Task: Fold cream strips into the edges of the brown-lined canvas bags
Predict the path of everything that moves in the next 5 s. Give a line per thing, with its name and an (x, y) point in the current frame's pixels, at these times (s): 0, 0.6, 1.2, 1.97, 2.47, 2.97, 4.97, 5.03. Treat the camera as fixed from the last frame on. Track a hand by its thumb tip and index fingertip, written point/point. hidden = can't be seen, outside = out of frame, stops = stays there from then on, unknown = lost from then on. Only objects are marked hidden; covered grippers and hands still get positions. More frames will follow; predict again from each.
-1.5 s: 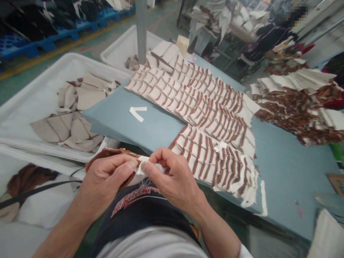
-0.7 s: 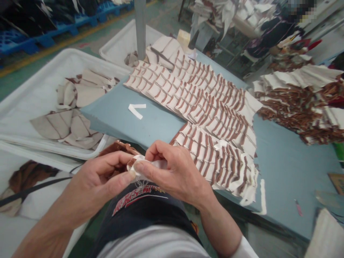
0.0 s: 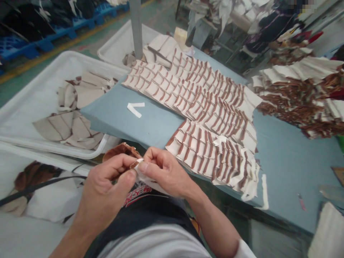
brown-lined canvas bag: (125, 156) (125, 158) (119, 156) (130, 154) (130, 157) (125, 155) (143, 142) (141, 143)
cream fabric strip: (144, 174) (136, 177) (146, 193) (142, 204) (144, 208) (147, 212) (159, 181) (159, 181)
left hand: (134, 170)/(138, 176) (132, 173)/(132, 177) (121, 177)/(126, 176) (124, 181)/(130, 184) (120, 181)/(135, 182) unknown
right hand: (130, 168)/(146, 170) (134, 168)/(143, 176) (167, 182)/(173, 183) (130, 186)/(150, 180) (130, 180)/(142, 188) (133, 175)/(147, 190) (148, 159)/(152, 164) (148, 159)/(153, 165)

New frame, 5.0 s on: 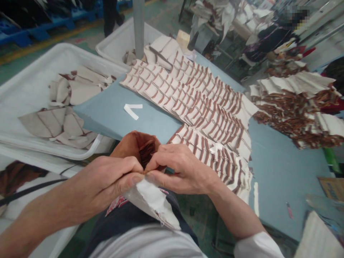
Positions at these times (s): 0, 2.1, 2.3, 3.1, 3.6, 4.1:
brown-lined canvas bag: (137, 152) (128, 146) (122, 144) (99, 101) (89, 84) (89, 84)
cream fabric strip: (154, 199) (115, 175) (95, 171) hidden hidden hidden
left hand: (141, 172)/(132, 190) (79, 152)/(92, 172) (62, 145)/(87, 163) unknown
right hand: (144, 174)/(149, 179) (107, 159)/(135, 157) (92, 149)/(124, 151) (141, 128)/(145, 138) (154, 165)/(157, 173) (172, 173)/(173, 177)

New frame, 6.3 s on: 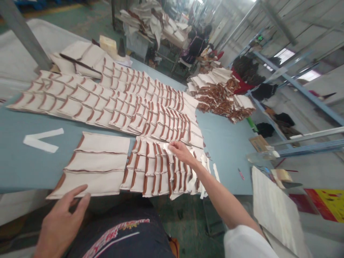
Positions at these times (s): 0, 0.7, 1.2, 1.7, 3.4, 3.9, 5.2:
cream fabric strip: (169, 148) (93, 204) (63, 242) outside (131, 165) (104, 187) (68, 231)
left hand: (87, 194)/(86, 188) (84, 213)/(84, 201) (43, 241)/(47, 250) outside outside (70, 233)/(78, 214) (19, 233)/(44, 224)
right hand: (164, 146)/(166, 149) (97, 196)/(98, 203) (63, 227)/(65, 236) outside/(46, 248) (146, 128)/(149, 147) (95, 165)/(116, 173) (55, 215)/(76, 219)

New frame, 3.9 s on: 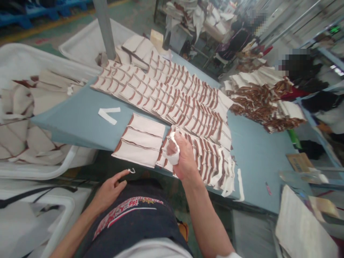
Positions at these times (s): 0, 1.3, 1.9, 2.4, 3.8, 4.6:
brown-lined canvas bag: (141, 140) (141, 140) (141, 140) (142, 139) (101, 159) (113, 168)
cream fabric strip: (173, 149) (139, 174) (129, 176) (146, 166) (127, 182) (125, 184)
left hand: (127, 181)/(127, 171) (96, 170)/(104, 171) (113, 166)/(114, 166) (130, 134)/(126, 130) (92, 159)/(95, 150) (108, 161)/(109, 161)
right hand: (173, 131)/(175, 144) (135, 161)/(140, 169) (128, 165)/(133, 174) (149, 160)/(147, 169) (128, 167)/(128, 175) (125, 176)/(125, 182)

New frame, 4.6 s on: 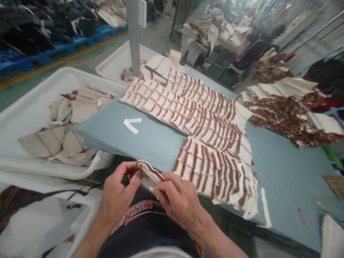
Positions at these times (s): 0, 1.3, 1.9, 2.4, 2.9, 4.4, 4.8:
brown-lined canvas bag: (149, 178) (134, 192) (133, 197) (133, 206) (140, 218) (125, 191) (129, 194)
cream fabric strip: (157, 193) (140, 214) (141, 211) (137, 220) (138, 219) (151, 192) (155, 188)
left hand: (140, 169)/(139, 169) (138, 184)/(134, 196) (136, 189)/(135, 204) (138, 195)/(138, 217) (140, 197)/(135, 211) (134, 171)/(120, 194) unknown
right hand: (158, 186)/(157, 192) (146, 207)/(146, 214) (146, 209)/(145, 215) (140, 224)/(140, 222) (140, 218)/(139, 219) (138, 175)/(146, 180) (136, 176)/(148, 178)

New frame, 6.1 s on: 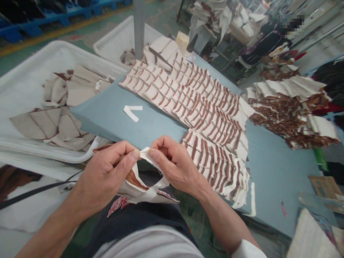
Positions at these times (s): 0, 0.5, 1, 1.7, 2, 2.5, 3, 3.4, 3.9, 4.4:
brown-lined canvas bag: (135, 183) (138, 194) (142, 194) (145, 201) (143, 206) (150, 211) (152, 212) (153, 218) (152, 213) hidden
cream fabric strip: (153, 165) (154, 169) (157, 168) (165, 171) (156, 181) (165, 186) (161, 185) (161, 199) (179, 193) (167, 206)
left hand: (140, 152)/(134, 167) (146, 169)/(137, 180) (152, 168)/(148, 168) (150, 183)/(144, 186) (165, 189)/(154, 192) (161, 194)/(151, 196) (164, 193)/(148, 200) (161, 193)/(147, 204) (149, 184)/(138, 196) unknown
right hand: (145, 151)/(152, 157) (148, 166)/(156, 169) (155, 162)/(159, 165) (163, 161)/(166, 166) (153, 173)/(158, 176) (161, 173)/(166, 178) (158, 178)/(163, 182) (158, 181)/(163, 186) (178, 177)/(182, 183) (158, 202)/(163, 194)

